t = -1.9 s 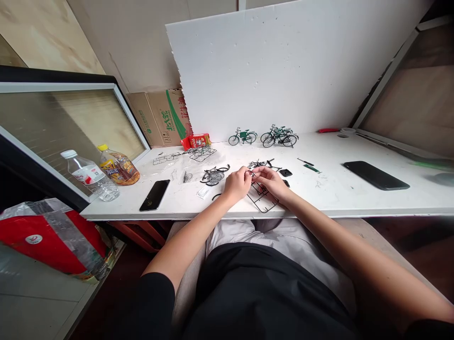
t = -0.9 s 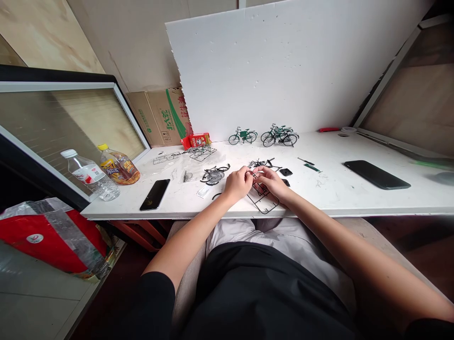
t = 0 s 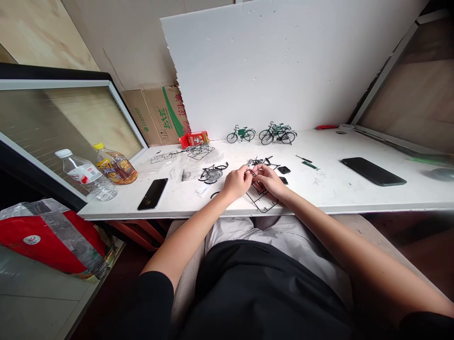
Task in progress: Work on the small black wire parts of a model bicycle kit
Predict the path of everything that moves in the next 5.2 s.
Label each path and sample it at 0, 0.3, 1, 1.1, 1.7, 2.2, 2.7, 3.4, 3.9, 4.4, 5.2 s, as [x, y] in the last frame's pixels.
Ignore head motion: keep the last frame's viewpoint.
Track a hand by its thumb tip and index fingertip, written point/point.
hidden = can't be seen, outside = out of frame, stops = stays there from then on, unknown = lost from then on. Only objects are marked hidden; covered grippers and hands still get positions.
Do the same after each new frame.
black plastic parts sprue: [262, 194] [262, 192] [263, 185] [258, 181] [255, 174] [255, 180] [256, 181] [252, 181] [248, 182] [247, 186] [256, 190]
left hand: [248, 172]/[252, 174] [249, 171]/[251, 173] [257, 172]/[257, 155] [260, 173]/[260, 155] [257, 167]/[263, 159] [261, 170]/[268, 165] [265, 170]/[271, 164] [262, 169]/[266, 169] [252, 168]/[259, 160] [250, 170]/[257, 163] [253, 176]/[260, 169]
right hand: [252, 176]/[255, 172] [257, 171]/[257, 170] [261, 164]/[264, 163] [262, 163]/[266, 162] [258, 163]/[265, 161] [262, 167]/[256, 164] [264, 166]/[257, 162] [261, 166]/[255, 165] [256, 170]/[250, 166] [255, 173]/[251, 170] [258, 174]/[252, 171]

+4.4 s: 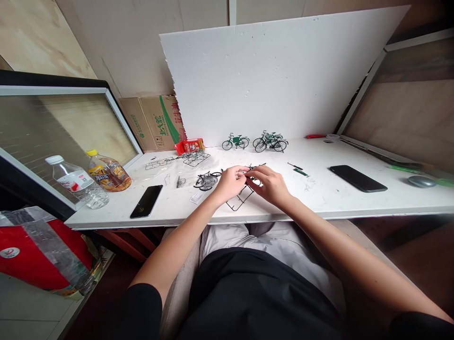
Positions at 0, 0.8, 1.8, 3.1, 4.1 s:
black plastic parts sprue: [240, 193] [249, 196] stops
left hand: [244, 177]/[251, 170] [247, 183]/[254, 176] [248, 185]/[254, 180] [248, 182]/[252, 173] [251, 183]/[253, 174]

